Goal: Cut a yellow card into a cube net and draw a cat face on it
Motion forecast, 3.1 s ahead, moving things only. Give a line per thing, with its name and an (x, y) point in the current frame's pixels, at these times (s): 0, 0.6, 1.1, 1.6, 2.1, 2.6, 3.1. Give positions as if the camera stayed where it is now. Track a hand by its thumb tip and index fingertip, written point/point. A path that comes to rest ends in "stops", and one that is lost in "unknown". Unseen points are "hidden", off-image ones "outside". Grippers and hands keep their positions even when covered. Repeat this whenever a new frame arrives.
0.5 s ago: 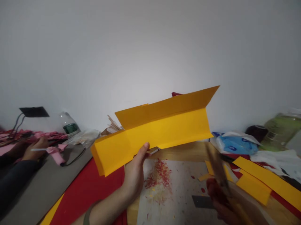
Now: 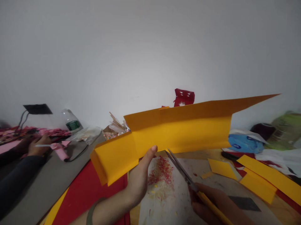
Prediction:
large scissors with red and yellow handles: (215, 188) (196, 185) stops

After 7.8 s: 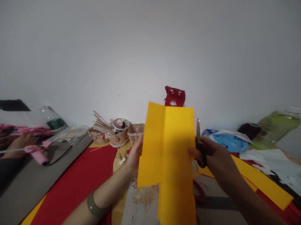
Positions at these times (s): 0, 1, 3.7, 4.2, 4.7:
large folded yellow card: (170, 159) (161, 159) (170, 170) (170, 170) (137, 136)
small black-handled scissors: (199, 145) (193, 170) (204, 160) (205, 161) (214, 160)
left hand: (143, 133)/(156, 139) (147, 146)/(147, 138) (159, 159)/(159, 151) (159, 160)/(159, 151) (129, 131)/(126, 123)
right hand: (188, 148)/(188, 140) (185, 174)/(180, 169) (190, 160)/(193, 154) (190, 161)/(194, 155) (208, 163)/(206, 155)

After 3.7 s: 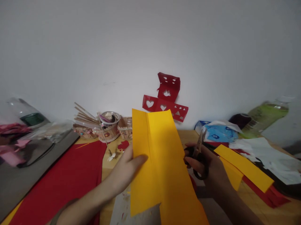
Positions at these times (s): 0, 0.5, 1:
large folded yellow card: (161, 166) (161, 166) (124, 131)
small black-handled scissors: (198, 153) (198, 154) (206, 151)
left hand: (149, 156)/(149, 146) (149, 156)/(150, 145) (112, 125)/(110, 116)
right hand: (183, 154)/(186, 147) (183, 155)/(187, 148) (200, 155)/(198, 146)

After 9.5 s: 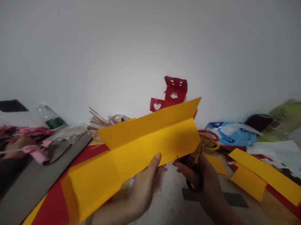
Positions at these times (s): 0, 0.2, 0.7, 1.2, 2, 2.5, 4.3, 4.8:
large folded yellow card: (139, 147) (141, 147) (141, 150) (141, 143) (142, 133) (142, 132) (135, 131) (115, 142)
small black-handled scissors: (196, 164) (199, 164) (200, 163) (193, 162) (184, 174) (183, 172) (204, 159) (186, 172)
left hand: (157, 152)/(158, 151) (159, 155)/(159, 153) (158, 156)/(162, 158) unknown
right hand: (176, 159)/(182, 157) (178, 158)/(183, 155) (182, 155)/(185, 153) (178, 162)/(177, 156) (171, 174)/(168, 172) (170, 173)/(170, 178) (186, 156)/(188, 146) (173, 169)/(168, 163)

